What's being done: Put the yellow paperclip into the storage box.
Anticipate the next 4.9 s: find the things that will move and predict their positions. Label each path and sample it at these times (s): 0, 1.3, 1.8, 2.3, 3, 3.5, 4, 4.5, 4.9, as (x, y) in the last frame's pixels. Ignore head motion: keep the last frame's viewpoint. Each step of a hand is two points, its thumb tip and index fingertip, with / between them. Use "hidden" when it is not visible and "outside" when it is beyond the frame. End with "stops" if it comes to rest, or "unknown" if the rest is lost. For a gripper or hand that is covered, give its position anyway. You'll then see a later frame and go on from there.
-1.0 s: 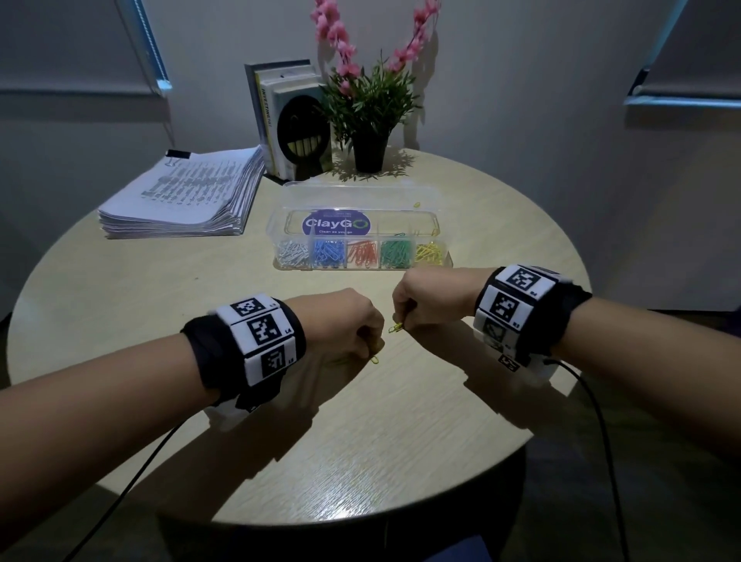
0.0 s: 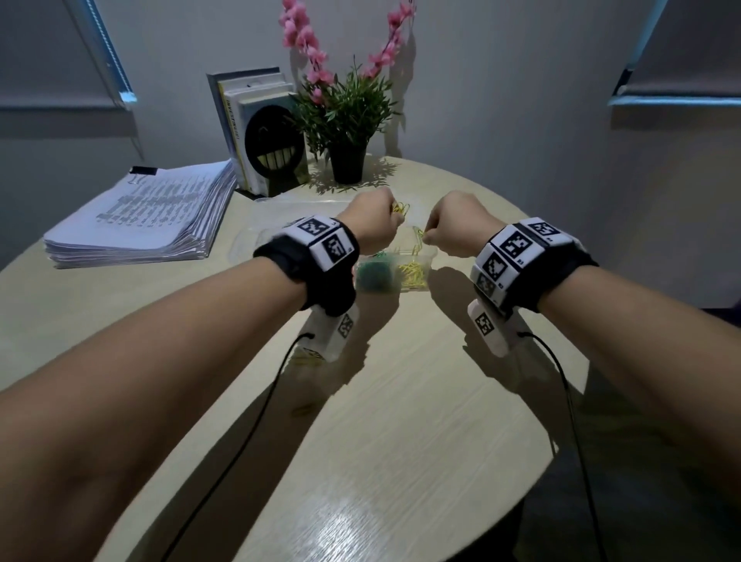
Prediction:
clear plastic storage box: (338, 262) (338, 262) (338, 262) (338, 262) (338, 262) (334, 268) (331, 266) (328, 279) (327, 275)
yellow paperclip: (303, 410) (335, 384) (336, 398) (401, 230) hidden hidden hidden hidden hidden
yellow paperclip: (307, 358) hidden (415, 251) hidden hidden hidden hidden hidden hidden
left hand: (402, 212)/(392, 216) (321, 391)/(319, 386) (310, 386)/(312, 400) (393, 228)/(395, 229) (371, 263)/(371, 259) (350, 256)/(338, 236) (286, 274)/(245, 237) (253, 279)/(202, 224) (227, 246)/(219, 241)
right hand: (427, 235)/(429, 237) (394, 323)/(404, 326) (422, 231)/(416, 238) (438, 236)/(429, 237) (400, 232)/(392, 225) (405, 204)/(419, 219) (421, 192)/(410, 189) (430, 227)/(400, 221) (413, 241)/(402, 224)

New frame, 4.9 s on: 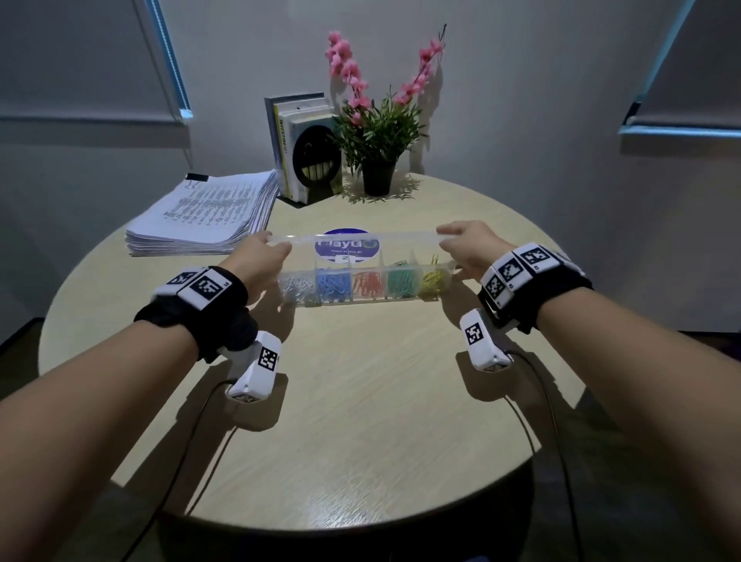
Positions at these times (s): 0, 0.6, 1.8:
clear plastic storage box: (366, 270) (362, 239) (360, 272)
left hand: (286, 241)/(276, 237) (266, 214)/(278, 213) (302, 272)/(291, 270)
right hand: (443, 243)/(432, 229) (444, 217)/(431, 202) (437, 264)/(438, 273)

